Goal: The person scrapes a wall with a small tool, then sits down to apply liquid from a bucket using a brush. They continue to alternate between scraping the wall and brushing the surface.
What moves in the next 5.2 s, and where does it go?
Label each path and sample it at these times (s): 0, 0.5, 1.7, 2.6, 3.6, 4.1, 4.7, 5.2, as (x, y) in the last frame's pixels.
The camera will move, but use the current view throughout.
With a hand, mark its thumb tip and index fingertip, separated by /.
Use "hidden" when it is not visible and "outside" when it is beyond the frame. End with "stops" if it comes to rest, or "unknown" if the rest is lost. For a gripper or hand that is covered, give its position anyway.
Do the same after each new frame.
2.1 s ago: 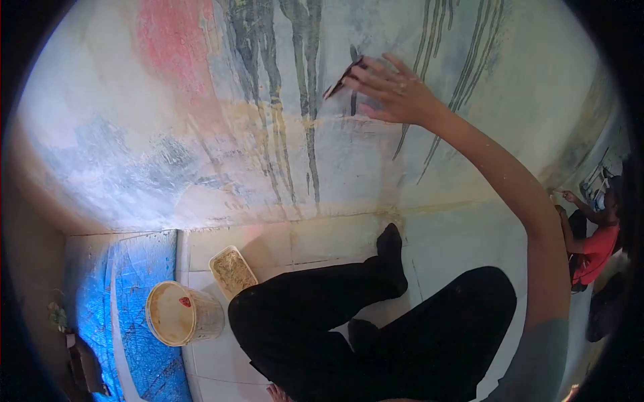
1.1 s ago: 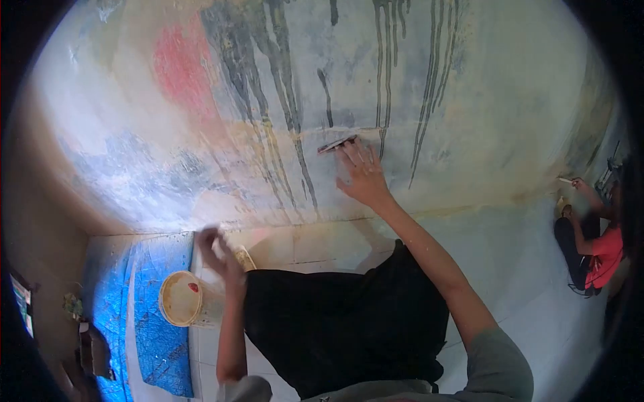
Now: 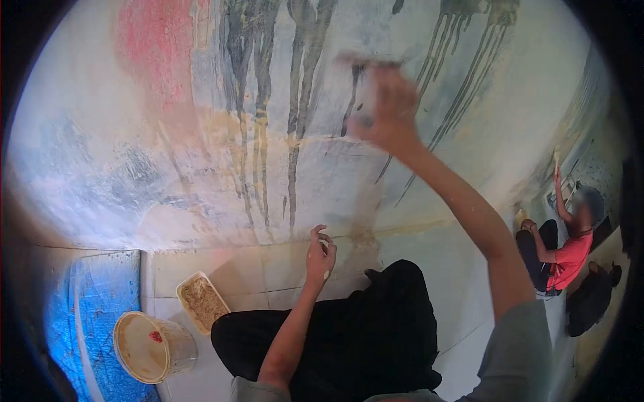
small flat dark scraper: (369, 62) (313, 227) (314, 220) (297, 224) (229, 222) (229, 224) (228, 225) (235, 231)
round cream plastic bucket: (151, 348) (151, 348) (188, 260) (277, 266) stops
wide paintbrush with red-tipped handle: (155, 338) (155, 338) (210, 260) (313, 271) (302, 270) (288, 268) (290, 256) (305, 240)
left hand: (333, 245)/(324, 226) (186, 278)/(167, 264) (162, 291)/(164, 279) (287, 224)/(272, 208) (219, 219)/(227, 218) (218, 220)/(228, 217) (218, 222)/(224, 218) (224, 220)/(235, 224)
right hand: (346, 126)/(354, 87) (318, 227)/(323, 223) (317, 227)/(318, 224) (308, 240)/(304, 225) (301, 276)/(301, 257) (286, 262)/(298, 257) (294, 244)/(296, 240) (323, 217)/(321, 219)

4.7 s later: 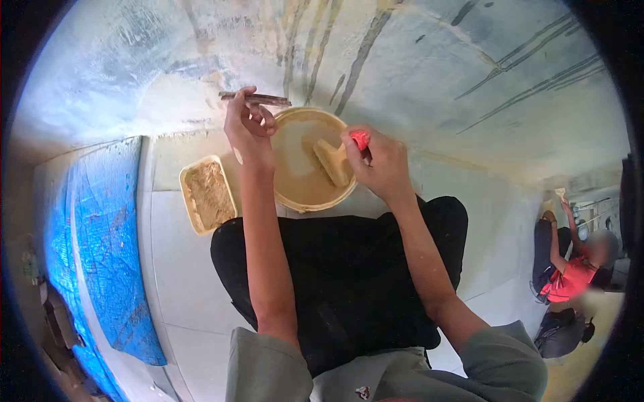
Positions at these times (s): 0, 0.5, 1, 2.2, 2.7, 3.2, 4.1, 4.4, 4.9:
small flat dark scraper: (256, 98) (265, 108) (278, 112) (292, 119) (279, 119) stops
wide paintbrush with red-tipped handle: (340, 157) (368, 139) (374, 139) (350, 168) (339, 177) (342, 173) hidden hidden (470, 86)
left hand: (242, 93)/(252, 89) (251, 92)/(266, 99) (285, 104)/(288, 122) (300, 112)/(291, 125) (280, 104)/(283, 122) stops
right hand: (347, 140)/(351, 136) (397, 116)/(391, 117) (406, 111)/(396, 112) (362, 180)/(365, 158) (365, 203)/(359, 175) (365, 201)/(359, 174) unknown

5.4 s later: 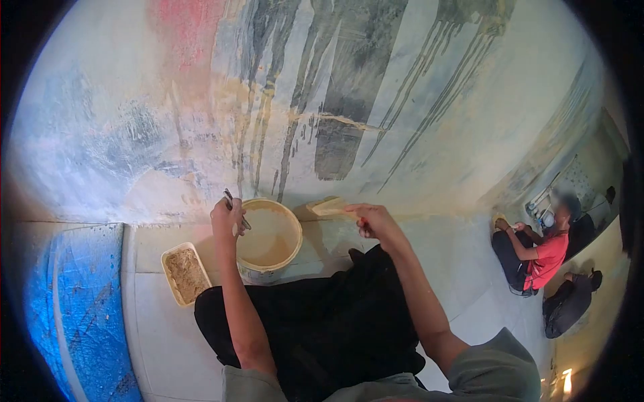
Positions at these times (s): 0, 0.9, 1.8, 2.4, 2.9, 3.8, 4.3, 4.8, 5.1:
wide paintbrush with red-tipped handle: (337, 208) (441, 19) (389, 184) (469, 55) (449, 86) outside outside (353, 177) (322, 181)
right hand: (354, 209)/(347, 210) (464, 9)/(460, 5) (403, 189)/(394, 195) (510, 51)/(495, 55) (469, 111)/(454, 118) outside outside (361, 194)/(350, 207) (335, 168)/(325, 181)

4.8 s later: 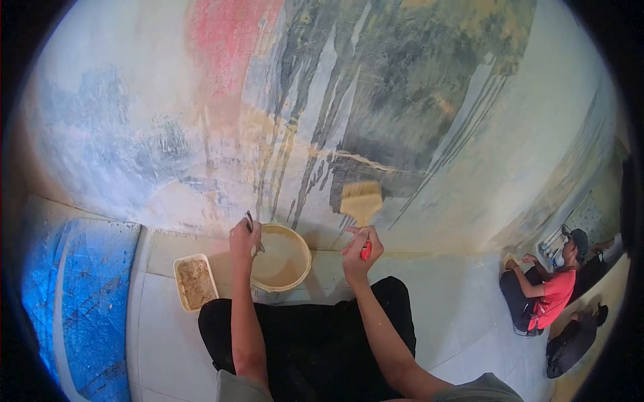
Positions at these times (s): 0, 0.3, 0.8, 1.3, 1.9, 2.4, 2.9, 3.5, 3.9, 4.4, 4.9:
wide paintbrush with red-tipped handle: (362, 213) (334, 214) (356, 34) (366, 25) (304, 223) (310, 196) (359, 28) (263, 174) (273, 213) (240, 48) (256, 102)
right hand: (367, 230)/(357, 241) (347, 203)/(337, 214) outside (351, 17)/(342, 38) (297, 237)/(298, 242) (326, 174)/(317, 189) outside/(316, 28) (256, 199)/(259, 208) (267, 221)/(271, 230) (236, 11)/(237, 40) (241, 132)/(252, 149)

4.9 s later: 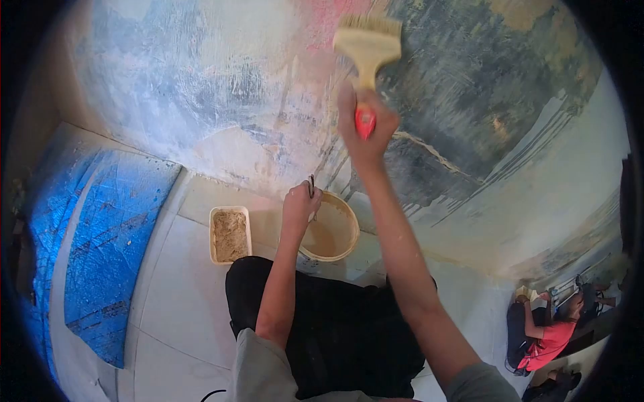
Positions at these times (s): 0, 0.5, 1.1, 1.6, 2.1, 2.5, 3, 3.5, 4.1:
wide paintbrush with red-tipped handle: (367, 65) (338, 193) (397, 62) (323, 88) (291, 181) (311, 129) (351, 29) (294, 152) (544, 158)
left hand: (317, 188)/(308, 195) (320, 190)/(312, 195) (319, 190)/(309, 195) (319, 195)/(311, 197) (316, 204)/(309, 203) (322, 199)/(315, 195) stops
right hand: (346, 89)/(351, 109) (348, 180)/(340, 195) (429, 23)/(413, 45) (300, 107)/(295, 118) (278, 174)/(273, 189) (321, 100)/(312, 114) outside (272, 163)/(272, 176) (560, 167)/(545, 171)

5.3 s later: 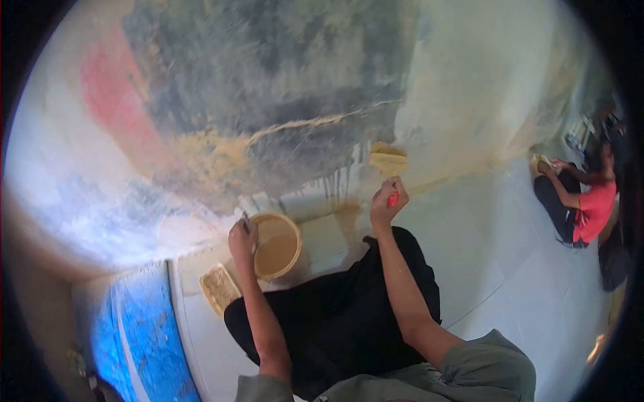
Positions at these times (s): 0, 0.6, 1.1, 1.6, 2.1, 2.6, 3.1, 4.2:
small flat dark scraper: (248, 225) (235, 222) (226, 223) (218, 237) (227, 230) (282, 212) (278, 215) (303, 168)
wide paintbrush with red-tipped handle: (389, 171) (283, 219) (191, 285) (215, 335) (224, 320) stops
left hand: (255, 223)/(246, 228) (234, 219)/(242, 227) (223, 219)/(230, 219) (208, 228)/(212, 227) (209, 224)/(221, 215) (284, 211)/(284, 203) (279, 215)/(273, 205) (284, 211)/(286, 202)
right hand: (388, 179)/(384, 191) (303, 219)/(302, 228) (191, 291)/(193, 291) (200, 335)/(208, 337) (210, 312)/(202, 302) (292, 215)/(295, 208) (287, 222)/(289, 215) (332, 170)/(307, 164)

